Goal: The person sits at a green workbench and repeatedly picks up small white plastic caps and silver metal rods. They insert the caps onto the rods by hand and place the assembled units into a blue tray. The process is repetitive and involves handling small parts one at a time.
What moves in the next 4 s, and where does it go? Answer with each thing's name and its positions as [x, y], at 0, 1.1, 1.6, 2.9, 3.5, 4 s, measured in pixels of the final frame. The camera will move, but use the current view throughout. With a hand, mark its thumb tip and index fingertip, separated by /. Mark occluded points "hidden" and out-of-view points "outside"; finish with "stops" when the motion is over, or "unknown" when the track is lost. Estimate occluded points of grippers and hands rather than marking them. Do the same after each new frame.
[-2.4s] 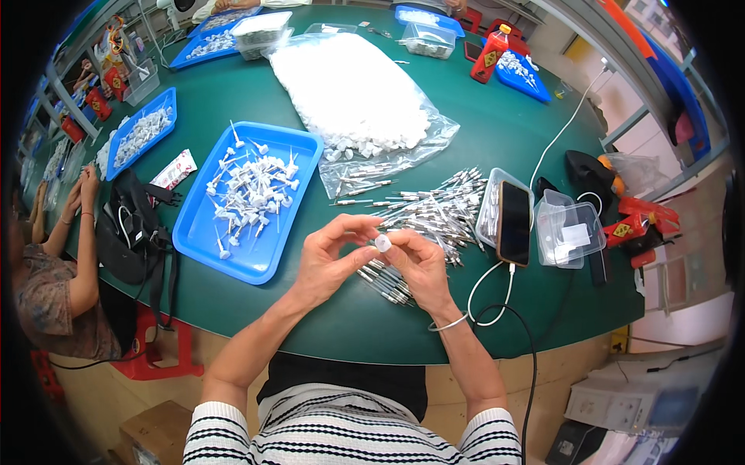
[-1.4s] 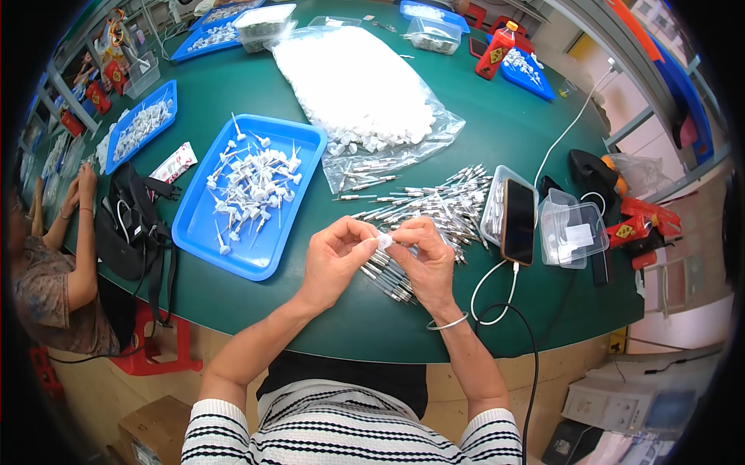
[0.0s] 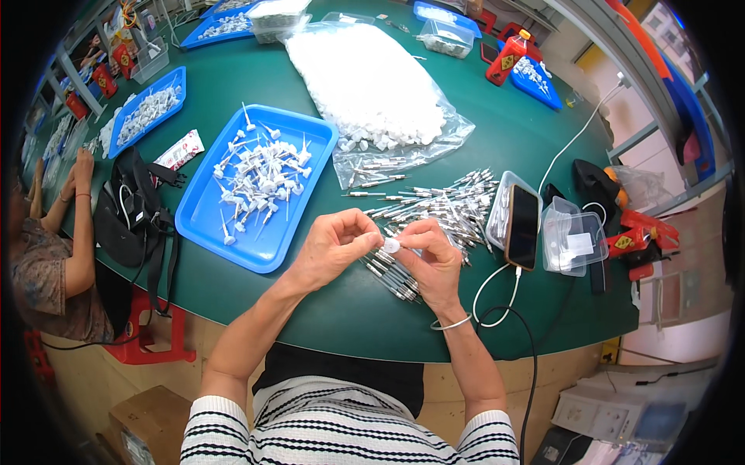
white plastic cap: hidden hidden hidden hidden [362, 208] [392, 239]
thin silver metal rod: hidden hidden hidden [459, 210] [438, 217] [422, 225]
left hand: [377, 237]/[376, 238] [383, 234]/[379, 250] [282, 198]/[274, 196] [385, 143]/[386, 139] [362, 214]/[361, 207] [390, 241]/[396, 228]
right hand: [391, 254]/[398, 244] [389, 257]/[394, 244] [419, 223]/[416, 214] [449, 213]/[443, 207] [428, 219]/[422, 212] [419, 227]/[412, 222]

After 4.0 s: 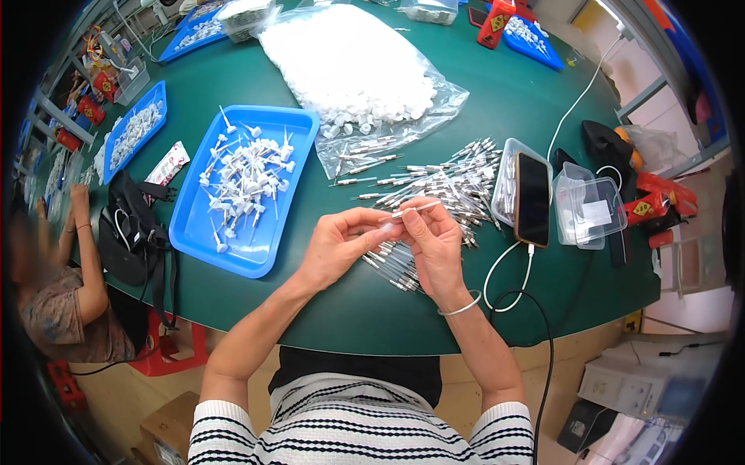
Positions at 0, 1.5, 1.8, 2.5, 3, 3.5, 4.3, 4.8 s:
left hand: [383, 229]/[390, 214] [376, 223]/[381, 208] stops
right hand: [412, 212]/[405, 207] [413, 218]/[410, 211] [412, 217]/[410, 210] [406, 220]/[407, 216] [399, 224]/[405, 219] stops

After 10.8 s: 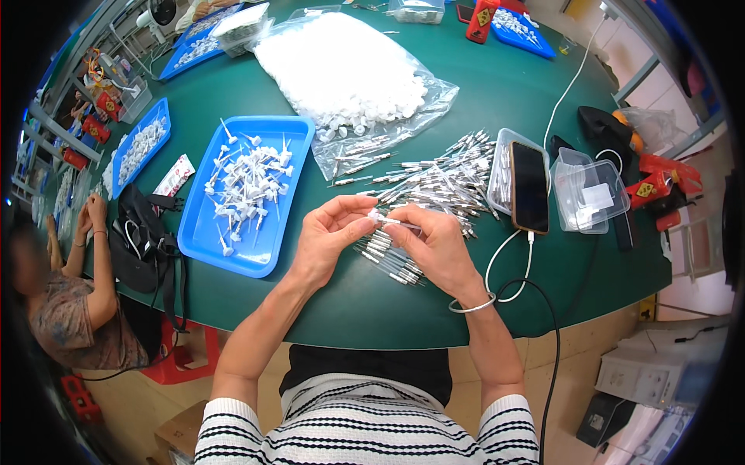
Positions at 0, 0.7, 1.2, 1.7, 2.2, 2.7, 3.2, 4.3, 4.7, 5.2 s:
white plastic cap: [375, 216] [375, 221] [375, 224] [375, 224] [377, 230] [382, 228] [383, 216] [375, 226] [373, 235] [384, 225]
thin silver metal rod: [400, 223] [390, 224] [387, 225] [385, 230] [383, 242] [386, 237] [390, 226] [386, 231] [383, 240] [390, 235]
left hand: [370, 221]/[373, 202] [369, 227]/[372, 213] [370, 232]/[369, 215] [370, 236]/[370, 215] [374, 240]/[374, 225] [377, 238]/[381, 221] [373, 227]/[366, 216] [365, 226]/[362, 220] [360, 228]/[363, 227] [360, 218]/[365, 219]
right hand: [390, 230]/[392, 225] [390, 228]/[393, 225] [386, 228]/[391, 224] [383, 236]/[386, 235] [382, 236]/[378, 237] [384, 233]/[381, 232] [389, 226]/[392, 216] [385, 233]/[390, 225] [383, 238]/[386, 230] [390, 233]/[397, 226]

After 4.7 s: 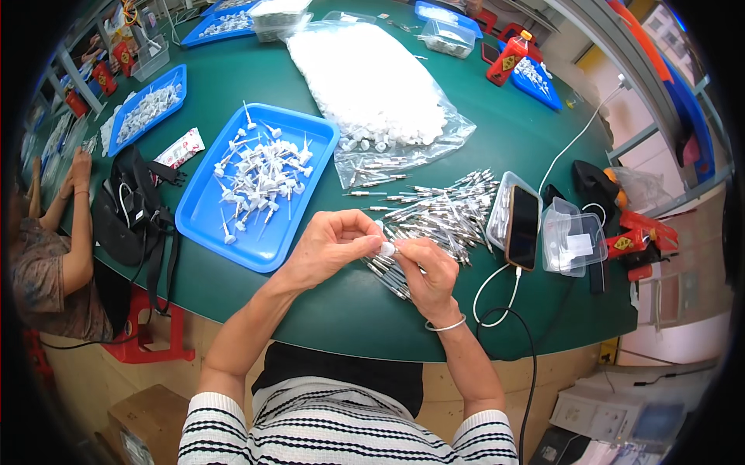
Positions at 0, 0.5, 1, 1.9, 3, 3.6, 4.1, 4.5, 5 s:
white plastic cap: hidden hidden hidden [380, 228] [369, 204] hidden hidden hidden hidden
thin silver metal rod: hidden hidden hidden hidden [402, 198] [413, 227] [409, 233] [410, 232] [416, 231]
left hand: [378, 240]/[379, 240] [380, 231]/[382, 233] [384, 240]/[386, 244] [260, 181]/[254, 179] [364, 203]/[374, 191] [378, 221]/[384, 215] [378, 224]/[380, 226] stops
right hand: [393, 253]/[401, 246] [401, 249]/[410, 244] [397, 252]/[406, 246] [448, 219]/[447, 209] [418, 204]/[418, 200] [400, 229]/[398, 221] [395, 237]/[395, 225] [396, 237]/[397, 222] [403, 235]/[404, 219]

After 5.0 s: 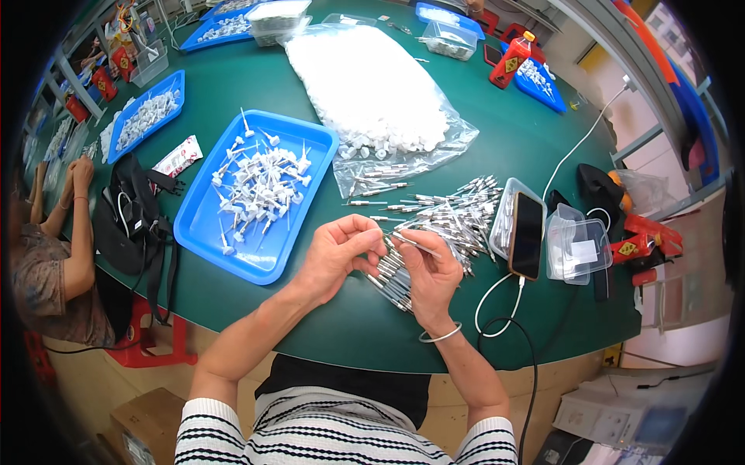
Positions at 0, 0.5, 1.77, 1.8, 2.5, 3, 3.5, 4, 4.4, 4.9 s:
left hand: [376, 231]/[378, 236] [379, 236]/[383, 235] [375, 241]/[383, 222] [375, 241]/[384, 221] [378, 241]/[386, 226] [377, 242]/[386, 225] [377, 239]/[387, 226] stops

